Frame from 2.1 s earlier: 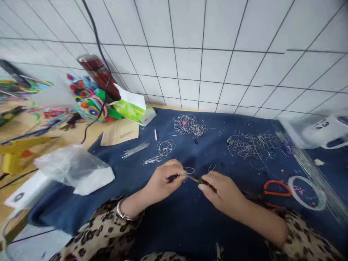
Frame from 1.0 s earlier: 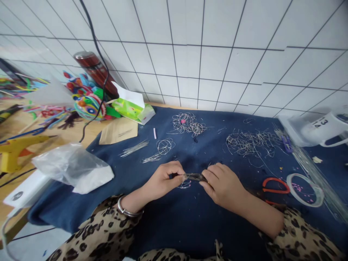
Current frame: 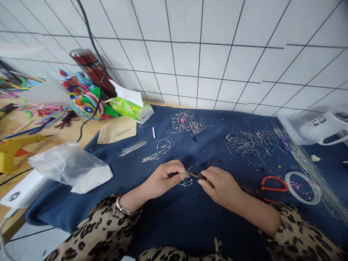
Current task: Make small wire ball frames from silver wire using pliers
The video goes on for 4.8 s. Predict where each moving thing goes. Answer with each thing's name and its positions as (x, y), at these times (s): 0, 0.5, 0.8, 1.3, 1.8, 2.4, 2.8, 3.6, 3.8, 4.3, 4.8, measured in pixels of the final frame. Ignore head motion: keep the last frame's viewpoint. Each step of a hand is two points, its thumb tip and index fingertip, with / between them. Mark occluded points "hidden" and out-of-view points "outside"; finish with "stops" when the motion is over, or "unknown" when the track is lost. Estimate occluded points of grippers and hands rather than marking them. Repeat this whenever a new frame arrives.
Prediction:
right hand: (202, 182)/(201, 179) (201, 181)/(201, 178) (202, 181)/(202, 178) (201, 182)/(204, 187) (202, 183)/(200, 178) (202, 184)/(201, 174) (202, 184)/(201, 174) (202, 185)/(200, 176) (202, 182)/(202, 180) (204, 183)/(202, 179) (204, 182)/(202, 172)

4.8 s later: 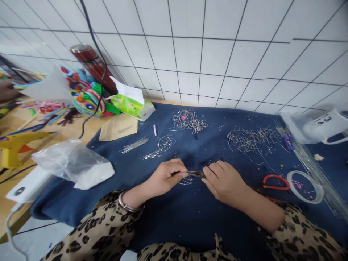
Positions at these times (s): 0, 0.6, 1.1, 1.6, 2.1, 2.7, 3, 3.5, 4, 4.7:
left hand: (186, 174)/(188, 177) (187, 174)/(186, 180) (186, 172)/(189, 175) (185, 172)/(187, 175) (186, 176)/(186, 181) (186, 174)/(186, 179) (185, 172)/(188, 170) stops
right hand: (205, 180)/(203, 170) (204, 182)/(202, 171) (203, 180)/(202, 177) (202, 181)/(203, 186) (204, 182)/(203, 175) (203, 181)/(202, 178) (202, 181)/(205, 185) (203, 180)/(205, 185) (202, 181)/(204, 185) (203, 181)/(202, 176)

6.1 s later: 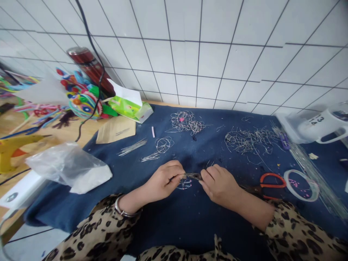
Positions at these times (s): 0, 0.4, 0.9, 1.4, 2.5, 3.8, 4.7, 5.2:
silver wire ball frame with pink beads: (184, 182) (186, 182) (188, 176) (189, 176) (182, 182) (185, 176) (186, 179) (186, 179)
left hand: (183, 176)/(186, 179) (184, 175)/(186, 179) (183, 173)/(187, 170) (183, 174)/(187, 172) (186, 176)/(185, 174) (186, 177)/(188, 174) stops
right hand: (202, 183)/(201, 174) (202, 182)/(201, 176) (202, 182)/(200, 181) stops

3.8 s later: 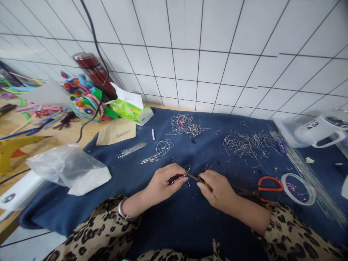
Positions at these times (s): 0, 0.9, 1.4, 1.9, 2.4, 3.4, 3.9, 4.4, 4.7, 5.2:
silver wire ball frame with pink beads: (184, 178) (185, 181) (185, 181) (183, 183) stops

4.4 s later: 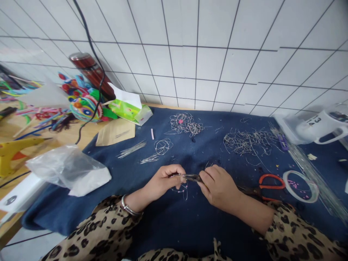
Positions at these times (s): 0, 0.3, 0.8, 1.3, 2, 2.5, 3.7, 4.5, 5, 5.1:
left hand: (185, 177)/(185, 181) (185, 177)/(185, 181) (186, 176)/(186, 180) (185, 174)/(186, 178) (182, 172)/(186, 175) (182, 176)/(185, 177) (180, 174)/(183, 175) (178, 172)/(180, 173) stops
right hand: (201, 184)/(200, 176) (201, 184)/(200, 177) (201, 184)/(198, 181) (202, 182)/(200, 182) (200, 182)/(199, 182) (199, 183)/(198, 184) (197, 183)/(197, 182) (195, 181)/(197, 187) stops

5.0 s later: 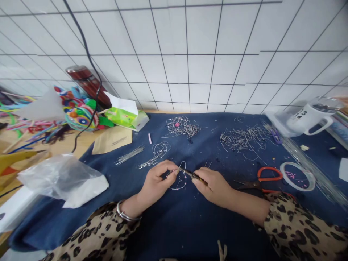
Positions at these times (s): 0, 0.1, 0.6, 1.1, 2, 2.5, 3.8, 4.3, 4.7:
right hand: (195, 179)/(197, 185) (196, 180)/(197, 184) (196, 182)/(199, 186) (197, 181)/(196, 177) (197, 182)/(196, 176) (198, 180)/(197, 174) (198, 181)/(198, 185) (198, 184)/(198, 186) (198, 185)/(197, 181)

